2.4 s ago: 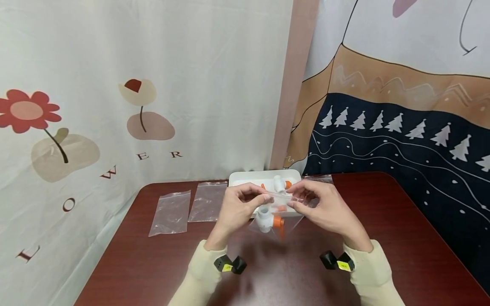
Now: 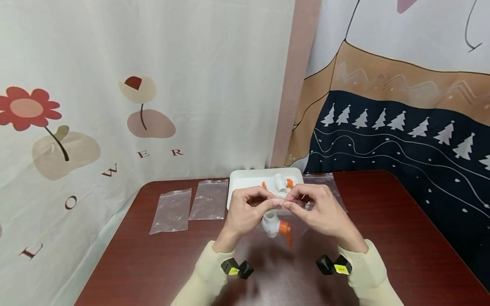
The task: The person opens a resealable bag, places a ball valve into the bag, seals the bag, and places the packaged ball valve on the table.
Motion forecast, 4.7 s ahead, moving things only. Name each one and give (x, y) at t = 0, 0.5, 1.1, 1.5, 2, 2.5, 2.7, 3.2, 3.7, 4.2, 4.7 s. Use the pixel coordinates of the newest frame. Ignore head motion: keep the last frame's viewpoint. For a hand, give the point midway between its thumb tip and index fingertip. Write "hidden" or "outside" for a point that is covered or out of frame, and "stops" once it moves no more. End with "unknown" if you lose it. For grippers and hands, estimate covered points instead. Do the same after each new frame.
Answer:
clear resealable bag containing a white and orange ball valve: (278, 224) (276, 223) (274, 219) (274, 219) (272, 218) (271, 216) (271, 216) (279, 228) (278, 228) (274, 223) (270, 219)
left hand: (271, 201) (269, 199) (264, 196) (263, 196) (259, 193) (256, 193) (258, 194) (273, 205) (276, 205) (267, 199) (256, 194)
right hand: (279, 206) (281, 205) (285, 203) (286, 203) (291, 202) (297, 201) (295, 202) (276, 209) (282, 214) (286, 214) (293, 210)

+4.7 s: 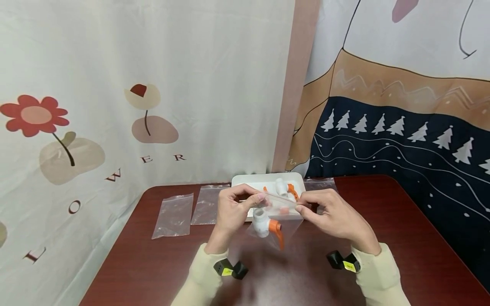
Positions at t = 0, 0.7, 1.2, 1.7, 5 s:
clear resealable bag containing a white and orange ball valve: (270, 222) (266, 220) (268, 219) (280, 218) hidden
left hand: (257, 197) (252, 195) (251, 191) (254, 188) (242, 217)
right hand: (293, 213) (292, 212) (269, 213) (278, 202) unknown

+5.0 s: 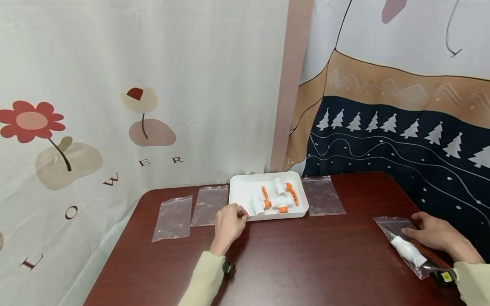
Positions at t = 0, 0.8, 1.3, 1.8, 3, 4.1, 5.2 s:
clear resealable bag: (322, 196) (322, 196) (321, 197) (321, 199) (330, 208) stops

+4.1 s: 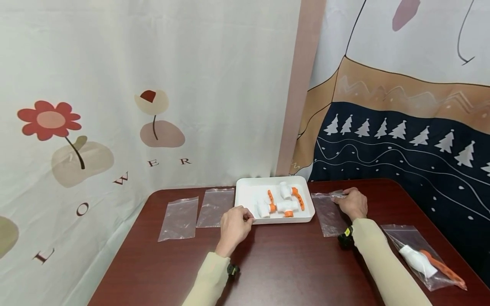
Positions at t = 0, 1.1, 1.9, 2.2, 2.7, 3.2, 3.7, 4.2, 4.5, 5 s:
clear resealable bag: (332, 213) (333, 211) (333, 205) (333, 203) (323, 209) (304, 225) (292, 231) (292, 233) (278, 227) (282, 226)
left hand: (246, 220) (247, 220) (247, 220) (246, 221) (255, 208) (269, 201) (275, 216) (273, 224) (272, 223) (276, 222)
right hand: (333, 197) (342, 191) (340, 184) (339, 184) (328, 187) (301, 199) (286, 207) (282, 206) (282, 207) (272, 228)

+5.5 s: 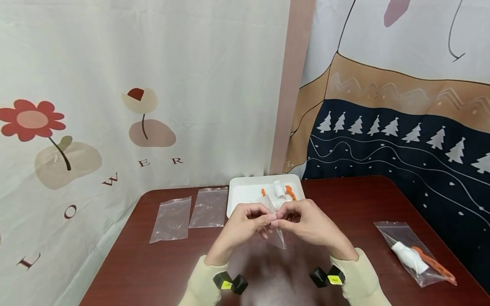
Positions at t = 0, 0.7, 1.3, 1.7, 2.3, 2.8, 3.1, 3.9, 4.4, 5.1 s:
clear resealable bag: (275, 225) (275, 226) (275, 226) (275, 222) (274, 225) (277, 220) (276, 217) (280, 224) (285, 223) (294, 224)
left hand: (270, 220) (269, 222) (267, 221) (264, 219) (262, 222) (248, 223) (247, 225) (251, 222) (253, 208) (249, 197)
right hand: (267, 225) (267, 224) (270, 223) (271, 220) (275, 219) (288, 215) (289, 218) (283, 218) (288, 206) (299, 205)

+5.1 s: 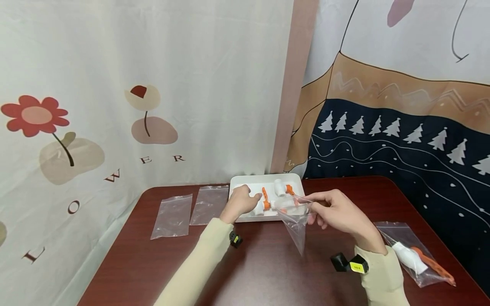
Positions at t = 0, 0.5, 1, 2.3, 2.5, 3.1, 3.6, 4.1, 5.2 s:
clear resealable bag: (294, 223) (295, 223) (293, 225) (290, 227) (289, 227) (286, 229) (286, 230) (285, 235) (286, 241)
white ball valve with orange handle: (262, 203) (263, 203) (263, 204) (257, 194) (255, 192) (253, 188) (254, 188) (260, 196) (276, 212)
left hand: (249, 196) (257, 200) (257, 200) (251, 196) (250, 190) (249, 184) (254, 187) (265, 198) (277, 214)
right hand: (299, 204) (299, 205) (298, 206) (292, 209) (292, 209) (291, 211) (290, 213) (285, 213) (284, 219)

